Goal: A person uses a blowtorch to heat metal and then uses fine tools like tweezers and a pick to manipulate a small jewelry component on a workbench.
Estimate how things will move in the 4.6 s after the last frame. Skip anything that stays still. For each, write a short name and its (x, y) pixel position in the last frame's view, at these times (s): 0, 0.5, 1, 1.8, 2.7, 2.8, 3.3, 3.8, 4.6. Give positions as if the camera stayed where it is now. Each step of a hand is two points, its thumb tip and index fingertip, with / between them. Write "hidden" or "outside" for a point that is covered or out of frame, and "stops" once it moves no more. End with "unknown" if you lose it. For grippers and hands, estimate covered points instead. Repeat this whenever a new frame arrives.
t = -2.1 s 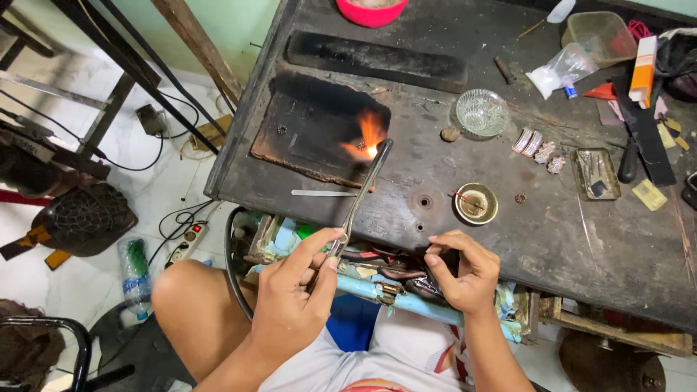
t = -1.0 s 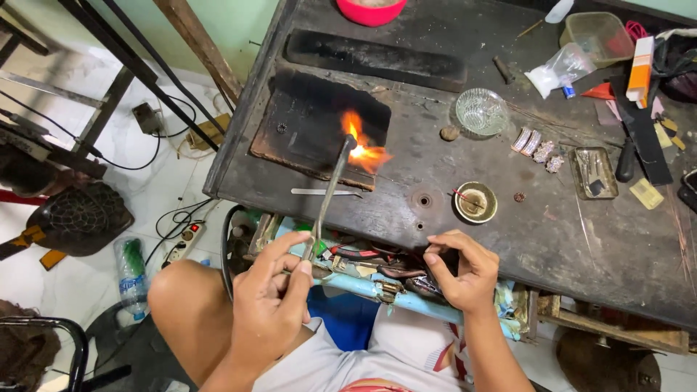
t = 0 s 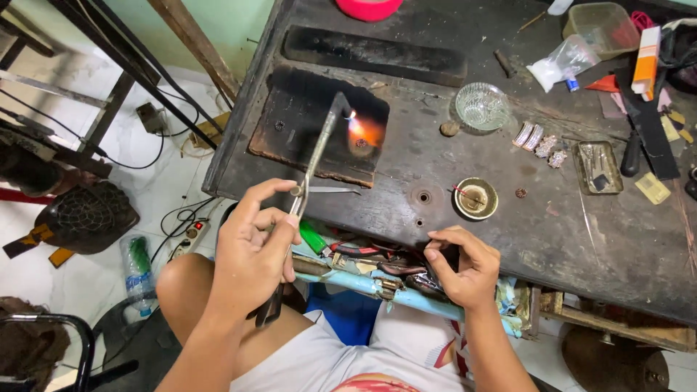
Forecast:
metal blowtorch: (304, 187) (316, 219) (348, 214) (309, 214) (320, 190) (309, 188) (311, 216) (329, 214) (316, 205)
left hand: (288, 221)/(296, 188) (301, 268)/(300, 240) (327, 258)/(339, 230) (294, 258)/(296, 229) (304, 228)/(312, 196) (293, 224)/(300, 195) (295, 260)/(295, 232) (311, 257)/(319, 230) (298, 249)/(302, 219)

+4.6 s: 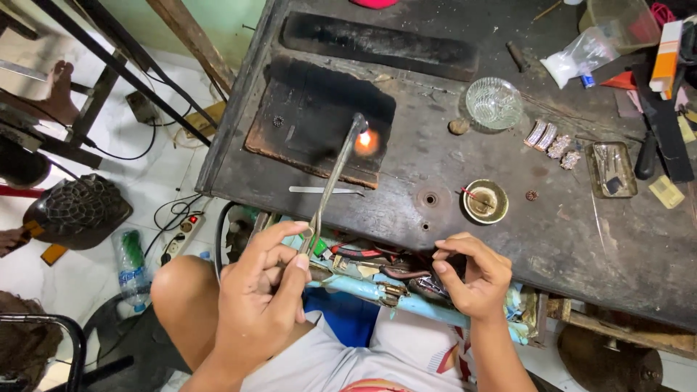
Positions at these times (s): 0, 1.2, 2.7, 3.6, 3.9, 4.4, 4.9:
metal blowtorch: (320, 212) (321, 197) (326, 190) (327, 189) (327, 188) (337, 199) (293, 197)
left hand: (301, 261)/(305, 228) (298, 250)/(304, 214) (304, 239)/(312, 206) (304, 239)/(311, 207) (305, 237)/(311, 206) (314, 237)/(322, 206) (271, 241)/(269, 208)

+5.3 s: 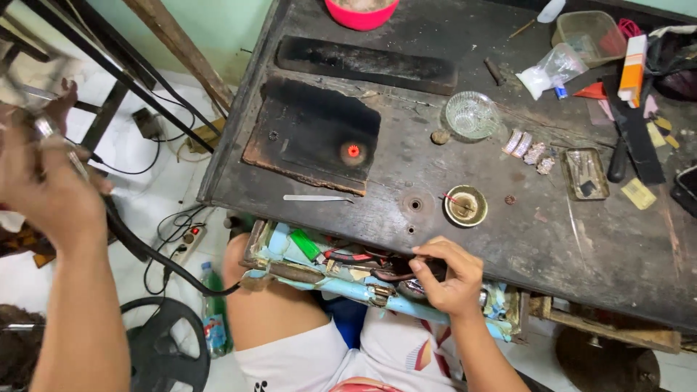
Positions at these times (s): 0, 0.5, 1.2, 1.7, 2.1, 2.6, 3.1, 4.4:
metal blowtorch: (44, 125) (230, 82) (241, 65) stops
steel tweezers: (317, 198) (317, 198) (317, 198) (317, 198) (317, 198) (330, 171) (329, 159) (246, 156)
small dark beaded jewelry ring: (353, 150) (353, 150) (353, 150) (353, 150) (353, 150) (353, 150) (351, 148) (266, 137)
blue-lined tool drawer: (376, 282) (372, 275) (368, 300) (370, 316) (368, 319) (375, 312) stops
left hand: (51, 142)/(31, 101) (221, 111)/(223, 119) unknown
right hand: (414, 258)/(416, 254) (347, 302)/(353, 285) (345, 336)/(345, 322) outside/(334, 376) (348, 390)/(338, 354) (448, 280)/(448, 276) (444, 279)/(445, 274) (453, 281)/(454, 277)

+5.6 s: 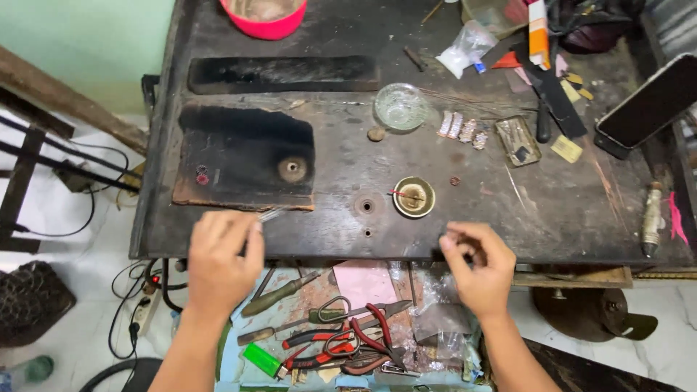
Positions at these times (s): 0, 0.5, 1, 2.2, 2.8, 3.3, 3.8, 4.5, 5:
steel tweezers: (259, 219) (274, 223) stops
small round brass-colored bowl: (414, 197) (414, 197) (400, 208) (353, 233) stops
thin red-handled pick: (403, 195) (403, 195) hidden (344, 236) (342, 233) (343, 239) (345, 242) (355, 244) (355, 243)
small copper jewelry ring: (455, 181) (455, 181) (452, 192) (387, 236) stops
left hand: (256, 224)/(259, 221) (389, 238)/(381, 191) (404, 231)/(398, 181) (329, 239)/(334, 238) (327, 235)/(329, 239) (329, 238)/(331, 243) (333, 240)/(334, 245) (345, 243)/(348, 246) (345, 243)/(347, 245)
right hand: (447, 236)/(449, 227) (450, 186)/(463, 163) (451, 196)/(459, 174) (390, 243)/(391, 231) (388, 245)/(391, 232) stops

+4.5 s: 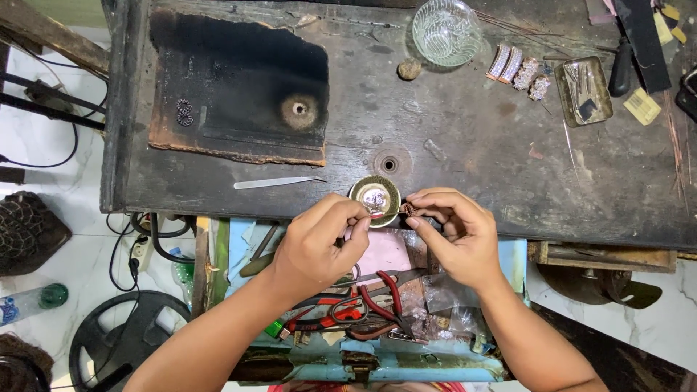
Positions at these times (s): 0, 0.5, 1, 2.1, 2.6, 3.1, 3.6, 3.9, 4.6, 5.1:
thin red-handled pick: (377, 216) (376, 215) (376, 216) (374, 215) (358, 201) (359, 204) (358, 207) (375, 217) stops
left hand: (366, 216)/(370, 221) (366, 216)/(368, 219) (368, 216)/(369, 220) (366, 213)/(369, 218) (343, 203)/(343, 210) (345, 205)/(346, 210) (345, 206)/(344, 215) (365, 219)/(366, 225) stops

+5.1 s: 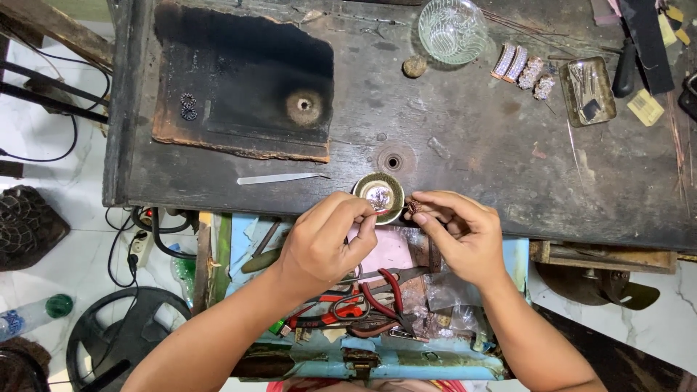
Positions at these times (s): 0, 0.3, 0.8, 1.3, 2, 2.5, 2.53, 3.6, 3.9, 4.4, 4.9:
thin red-handled pick: (382, 212) (383, 215) (363, 196) (364, 203) (365, 203) (384, 212) (384, 212) (385, 210) (387, 213) stops
left hand: (370, 211)/(373, 217) (372, 213)/(375, 220) (346, 198)/(346, 203) (347, 204)/(348, 210) (347, 205)/(348, 212) (370, 213)/(373, 219) (371, 213)/(373, 219) (375, 213)/(376, 217) (375, 213)/(378, 220) stops

